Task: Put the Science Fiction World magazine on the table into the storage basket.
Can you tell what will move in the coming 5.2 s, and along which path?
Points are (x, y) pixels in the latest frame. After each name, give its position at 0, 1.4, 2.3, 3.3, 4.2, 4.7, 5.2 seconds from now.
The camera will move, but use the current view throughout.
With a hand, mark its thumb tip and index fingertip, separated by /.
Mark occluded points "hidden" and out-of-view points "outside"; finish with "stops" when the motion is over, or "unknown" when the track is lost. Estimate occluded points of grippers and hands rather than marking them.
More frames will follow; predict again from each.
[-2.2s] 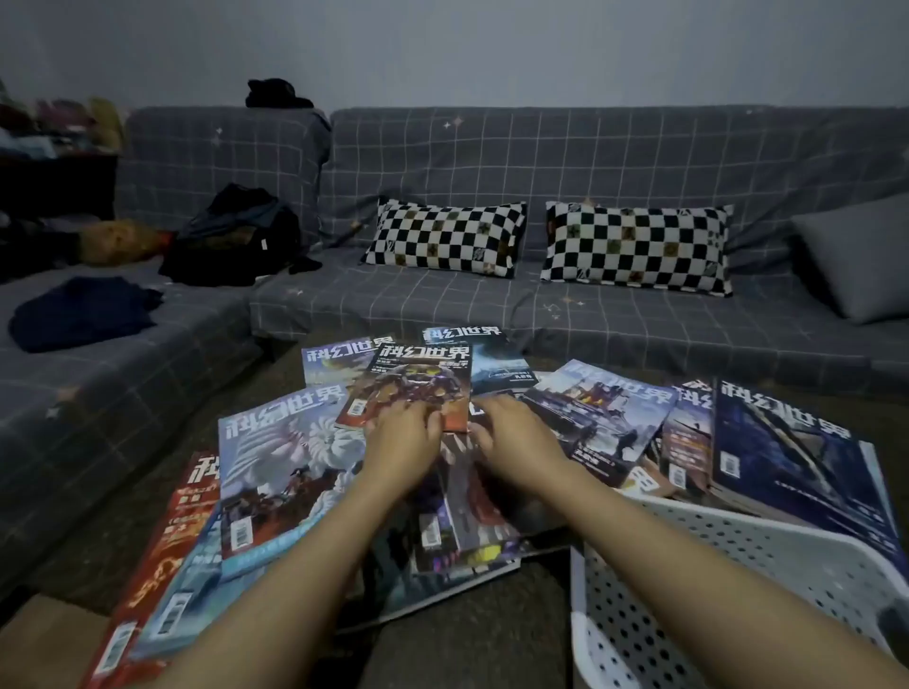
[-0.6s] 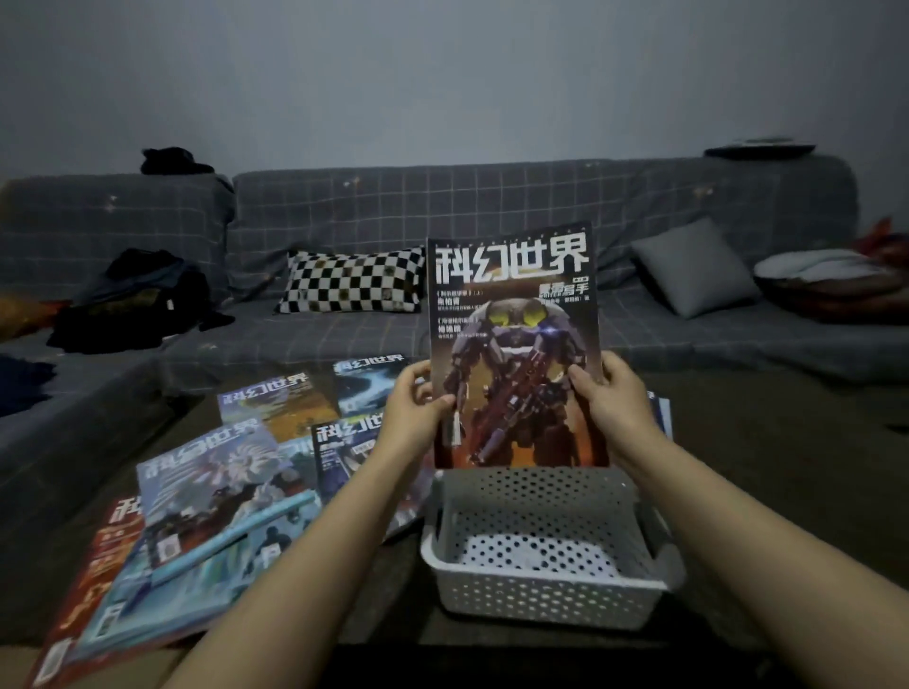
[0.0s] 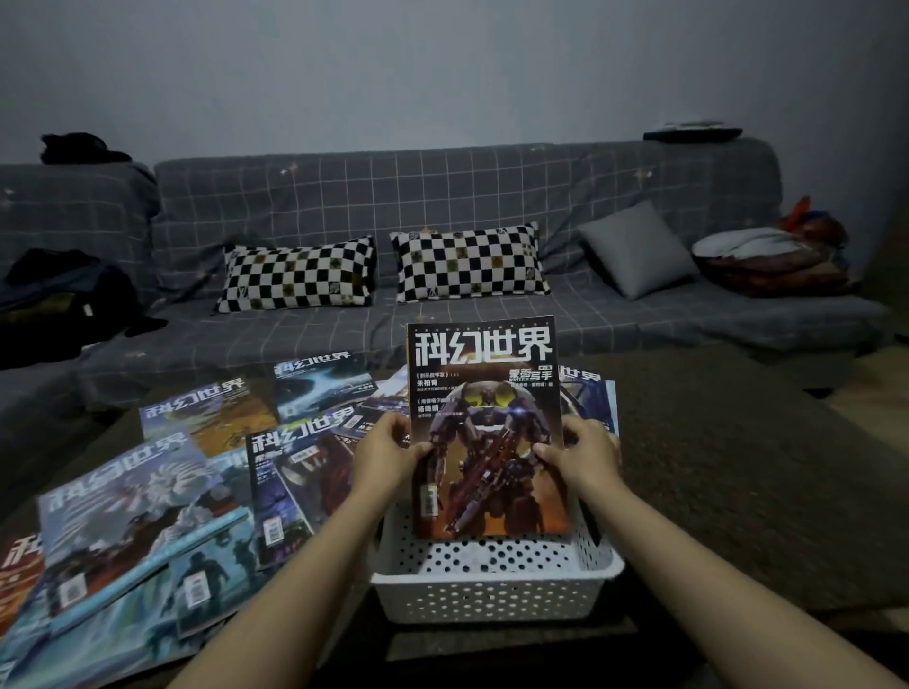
magazine with armored robot on dark brown cover: (487, 429) (484, 501) (484, 501) (484, 501) hidden hidden hidden
dark blue magazine with golden spacecraft: (582, 402) (561, 421) (559, 428) (504, 325) (486, 468) (488, 476) (490, 476)
left hand: (432, 442)/(415, 437) (538, 358)/(523, 352) (535, 377)/(525, 381) (453, 320)/(458, 306) (430, 491)/(404, 481) (435, 477)/(406, 481) (425, 467)/(411, 493)
right hand: (533, 445)/(544, 432) (568, 374)/(574, 369) (588, 398)/(593, 406) (576, 316)/(592, 300) (542, 469)/(557, 463) (556, 464)/(561, 464) (555, 454)/(560, 455)

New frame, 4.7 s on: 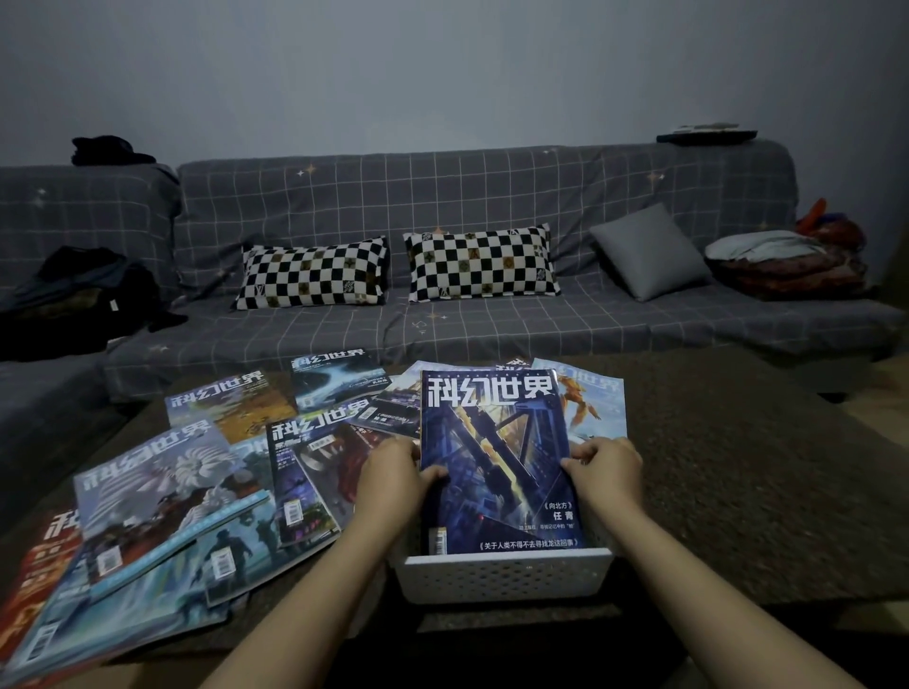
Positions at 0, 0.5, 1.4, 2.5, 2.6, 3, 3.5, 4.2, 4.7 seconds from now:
light blue magazine with orange robot: (587, 406) (587, 406) (582, 421) (598, 400) (626, 387) (637, 354) (499, 433) (496, 470) (495, 451)
left hand: (448, 463)/(420, 467) (438, 455)/(425, 479) (588, 356)/(577, 353) unknown
right hand: (565, 454)/(569, 454) (564, 445)/(568, 447) (618, 385)/(623, 381) (661, 402)/(655, 400) (697, 388)/(691, 385) (740, 353)/(732, 350) (561, 439)/(563, 432) (544, 424)/(555, 420) (547, 390)/(552, 380)

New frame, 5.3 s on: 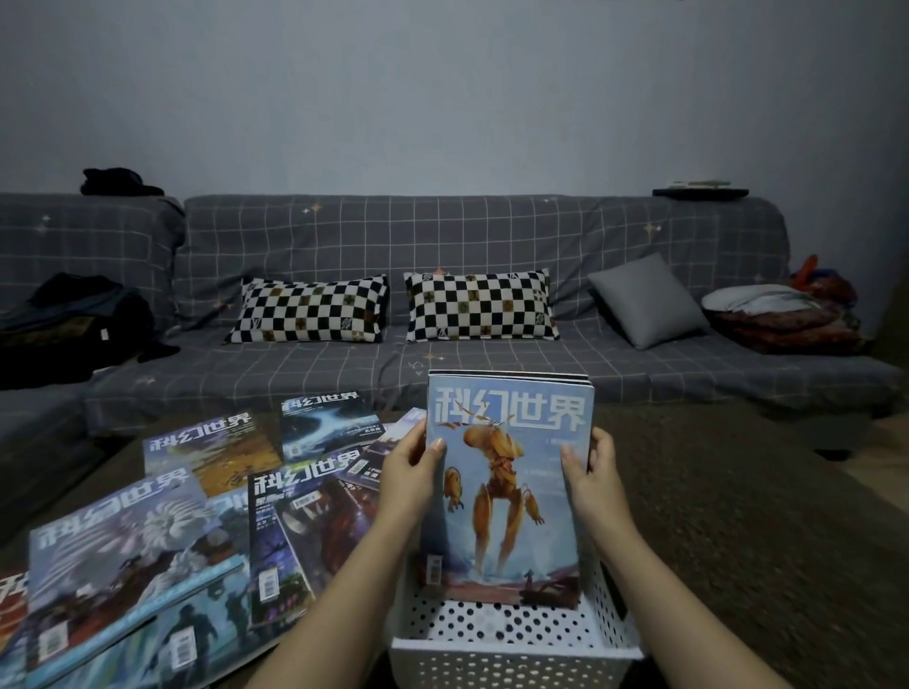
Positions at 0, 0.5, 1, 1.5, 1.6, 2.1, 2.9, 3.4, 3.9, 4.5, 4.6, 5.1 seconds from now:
light blue magazine with orange robot: (504, 490) (498, 505) (501, 503) (501, 505) (503, 505) (503, 508) (491, 528) (555, 585) (555, 585) hidden hidden hidden
magazine with red machine on gray cover: (334, 523) (334, 523) (337, 528) (344, 531) (342, 522) (307, 482) (427, 458) (503, 472) (515, 488) (512, 520) (513, 520) (505, 485)
left hand: (442, 439)/(443, 414) (433, 457)/(430, 438) (343, 524)/(307, 522) (348, 526)/(300, 542) (331, 514)/(296, 526) (265, 453)/(241, 457) (344, 477)/(336, 467) (443, 507)/(397, 491) (443, 500)/(417, 512) (472, 535)/(448, 507) (458, 500)/(446, 498) (439, 466)/(433, 436)
right hand: (561, 441)/(576, 421) (551, 461)/(566, 442) (552, 465)/(571, 447) (553, 466)/(572, 448) (553, 466)/(572, 449) (552, 468)/(572, 450) (586, 431)/(543, 451) (563, 470)/(570, 460) (593, 448)/(585, 451) (551, 447)/(584, 419) (552, 450)/(576, 447) (567, 423)/(576, 409)

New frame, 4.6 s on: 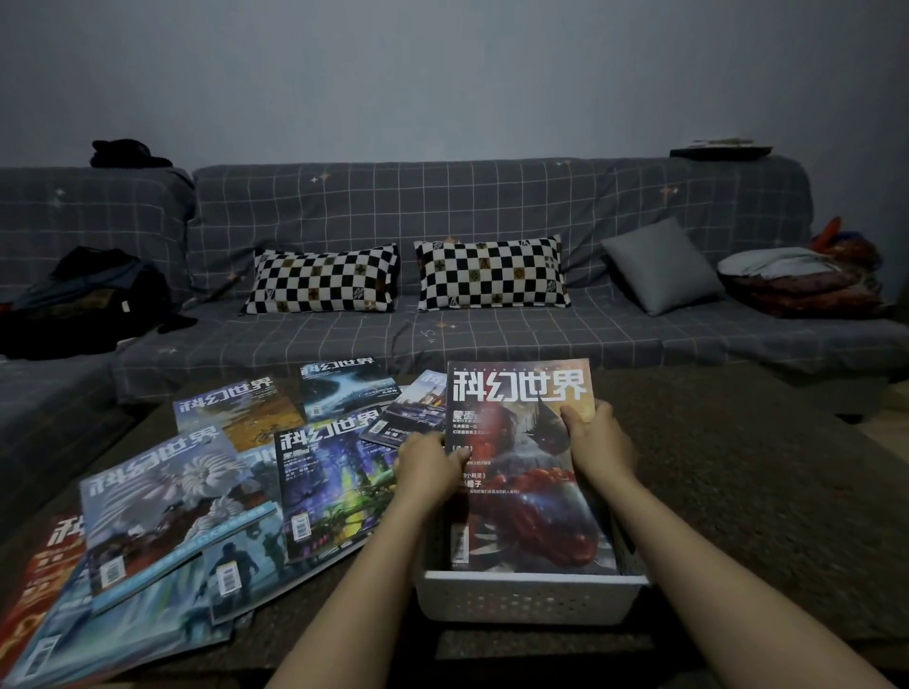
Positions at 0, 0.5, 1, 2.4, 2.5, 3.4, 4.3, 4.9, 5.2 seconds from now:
magazine with red machine on gray cover: (528, 469) (521, 434) (516, 438) (513, 448) (511, 449) (581, 446) (593, 394) hidden hidden
magazine with purple and green forest cover: (335, 483) (335, 483) (335, 483) (323, 419) (305, 398) (499, 405) (518, 449) stops
left hand: (476, 450)/(464, 449) (458, 417)/(452, 389) (441, 418)/(441, 411) (292, 441)/(280, 438) (273, 425)/(259, 424) (444, 443)/(430, 442) (453, 424)/(432, 405) (454, 420)/(446, 397) (462, 383)/(429, 362)
right hand: (566, 403)/(589, 401) (582, 374)/(591, 362) (557, 388)/(587, 372) (552, 399)/(569, 373) (551, 398)/(569, 374) (599, 376)/(580, 401) (553, 428)/(565, 391) (562, 403)/(573, 394) (567, 380)/(575, 364)

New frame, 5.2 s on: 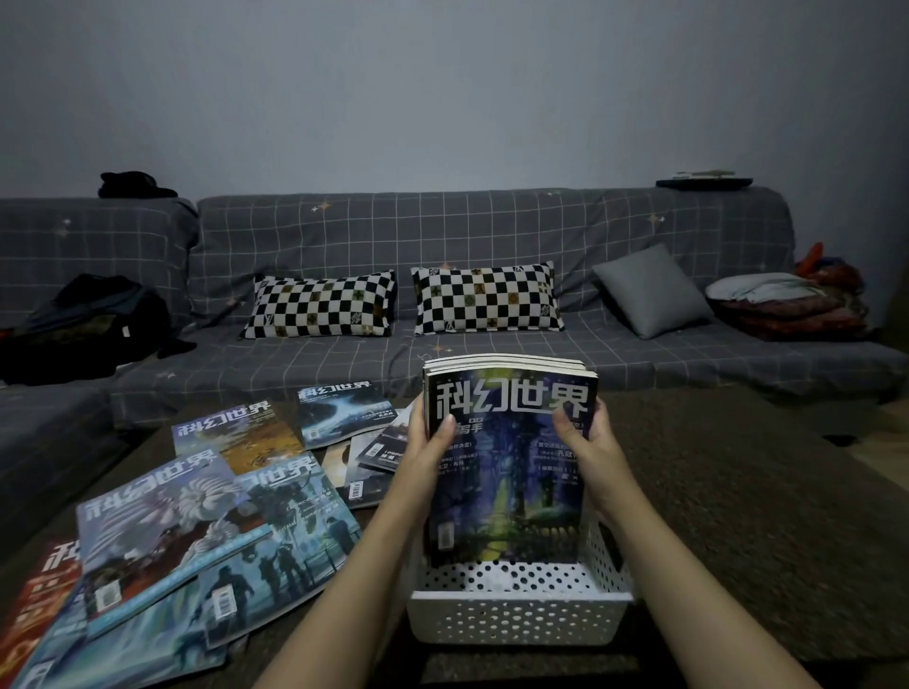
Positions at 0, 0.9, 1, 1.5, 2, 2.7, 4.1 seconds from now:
magazine with purple and green forest cover: (507, 469) (512, 462) (512, 463) (506, 460) (499, 458) (503, 465) (504, 551)
lavender magazine with industrial towers: (392, 438) (392, 438) (392, 438) (392, 438) (401, 429) (368, 409) (516, 416)
left hand: (454, 405)/(423, 384) (519, 354)/(514, 351) (520, 352)/(517, 353) (390, 415)/(398, 425) (396, 452)/(364, 462) (338, 435)/(327, 414) (447, 477)/(450, 470)
right hand: (553, 401)/(562, 386) (558, 366)/(556, 367) (560, 367)/(553, 369) (557, 373)/(555, 371) (552, 370)/(550, 368) (552, 372)/(554, 370) (539, 398)/(548, 402)

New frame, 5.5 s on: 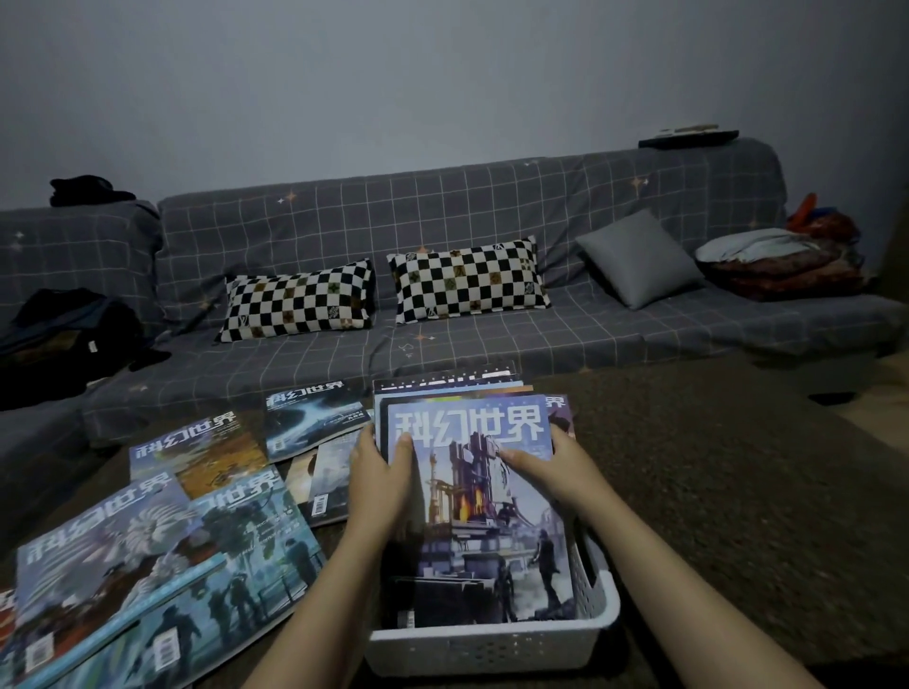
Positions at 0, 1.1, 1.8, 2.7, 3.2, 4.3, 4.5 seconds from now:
lavender magazine with industrial towers: (480, 511) (437, 517) (451, 503) stops
purple magazine with aircraft at sunset: (560, 418) (544, 439) (604, 335) (529, 355) (529, 397) (701, 247) (720, 373)
magazine with fiery orange cover: hidden (545, 374) (545, 374) (493, 427) (473, 424) (675, 379) (737, 502)
left hand: (406, 430)/(370, 414) (532, 357)/(520, 374) (550, 321)/(533, 347) (485, 363)/(489, 356) (480, 400)/(483, 387) (640, 285)/(640, 279) (670, 403)/(666, 400)
right hand: (499, 449)/(511, 425) (551, 442)/(574, 447) (644, 341)/(654, 331) (556, 361)/(564, 357) (559, 401)/(569, 398) (770, 270)/(788, 233) (794, 378)/(791, 347)

